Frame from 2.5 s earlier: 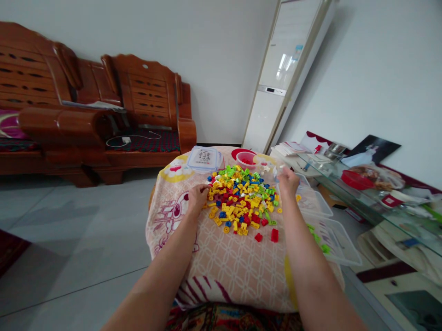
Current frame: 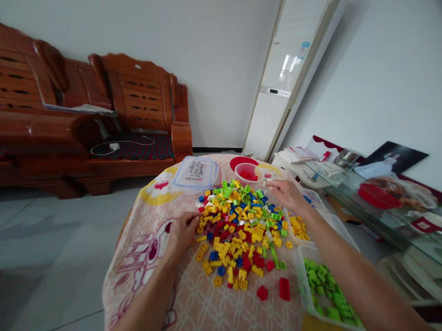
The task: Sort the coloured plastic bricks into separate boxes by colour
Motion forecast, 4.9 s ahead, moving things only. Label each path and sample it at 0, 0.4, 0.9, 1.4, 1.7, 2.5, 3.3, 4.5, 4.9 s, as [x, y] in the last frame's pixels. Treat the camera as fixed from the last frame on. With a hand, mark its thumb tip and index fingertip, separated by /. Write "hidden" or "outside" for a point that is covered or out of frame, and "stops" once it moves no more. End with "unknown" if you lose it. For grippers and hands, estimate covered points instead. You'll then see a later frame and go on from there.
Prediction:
left hand: [198, 217]/[201, 215] [199, 218]/[204, 214] [210, 240]/[214, 232] [212, 238]/[214, 234] [210, 234]/[212, 233] [229, 241]/[228, 237] [200, 226]/[203, 217] [194, 226]/[198, 217] [194, 226]/[198, 218]
right hand: [271, 188]/[264, 187] [259, 258]/[253, 248] [259, 264]/[251, 256] [259, 264]/[250, 256] [258, 263]/[251, 256] [263, 264]/[255, 254] [277, 212]/[281, 213] [243, 260]/[240, 260] [244, 255]/[240, 256]

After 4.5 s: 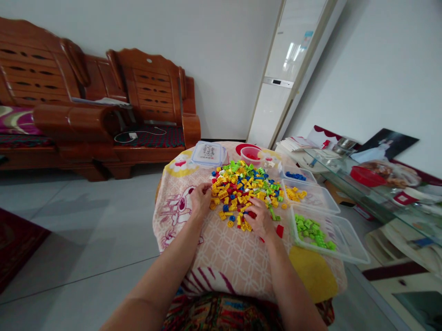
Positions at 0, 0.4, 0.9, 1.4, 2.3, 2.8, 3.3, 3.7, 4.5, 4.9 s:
square blue brick: [225, 208] [225, 208] [225, 208] [225, 208] [225, 208] [225, 208] [225, 208] [225, 208] [273, 183] [300, 169]
right hand: [247, 213]/[245, 213] [248, 209]/[245, 210] [275, 185]/[278, 187] [264, 190]/[262, 186] [231, 197]/[229, 197] [273, 194]/[274, 194] [278, 182]/[277, 178] [226, 209]/[223, 206] [260, 200]/[261, 197] [295, 170]/[300, 167]

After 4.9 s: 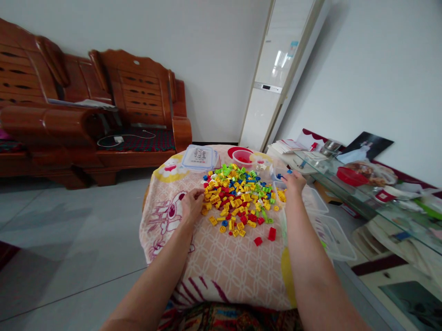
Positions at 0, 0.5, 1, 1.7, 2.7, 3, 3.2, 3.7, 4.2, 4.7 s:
square red brick: [258, 241] [258, 241] [258, 241] [258, 241] [252, 232] [251, 230] [251, 225] stops
small blue brick: [225, 223] [225, 223] [225, 224] [287, 179] hidden hidden hidden hidden hidden hidden
left hand: [202, 196]/[204, 191] [201, 197]/[205, 191] [202, 196]/[204, 192] [202, 196]/[204, 192] [202, 196]/[204, 192] [202, 196]/[204, 193] [202, 196]/[204, 192] [202, 196]/[204, 192] [236, 201]/[239, 198] [251, 207]/[250, 209]
right hand: [285, 173]/[290, 169] [234, 217]/[229, 216] [225, 226]/[222, 222] [282, 181]/[287, 174] [236, 215]/[239, 203] [252, 213]/[253, 201] [224, 250]/[217, 237] [245, 204]/[241, 196] [266, 218]/[264, 208] [268, 219]/[264, 209]

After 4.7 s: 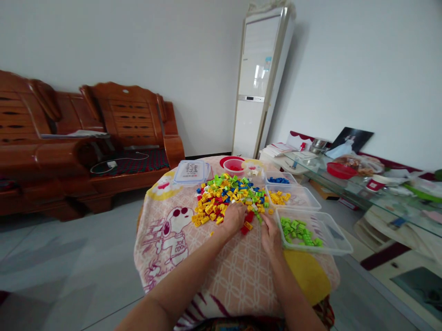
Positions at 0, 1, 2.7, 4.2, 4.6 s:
left hand: [246, 214]/[245, 215] [235, 168]/[237, 165] [236, 174]/[238, 171] [237, 171]/[237, 169] [237, 206]/[241, 203]

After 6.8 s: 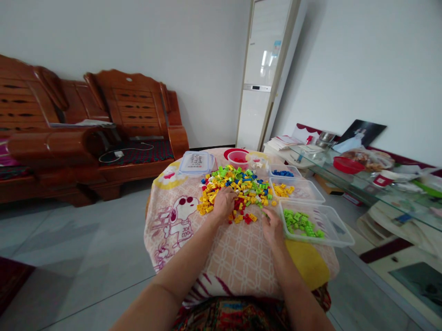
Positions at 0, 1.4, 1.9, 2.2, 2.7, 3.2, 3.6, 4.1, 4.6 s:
square red brick: [247, 219] [247, 219] [247, 219] [246, 215] [242, 206] [238, 198] [237, 194] hidden hidden

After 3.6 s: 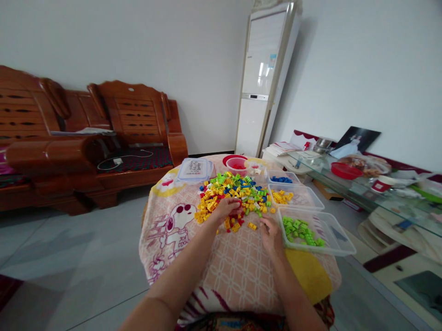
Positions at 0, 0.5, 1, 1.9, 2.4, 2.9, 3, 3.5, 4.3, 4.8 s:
left hand: [242, 202]/[241, 201] [231, 185]/[232, 179] [232, 215]/[237, 214] [227, 221]/[227, 218] [230, 204]/[232, 202] [237, 178]/[239, 173] [234, 192]/[237, 188] [234, 209]/[238, 205] [234, 203]/[237, 202] [239, 171]/[240, 166]

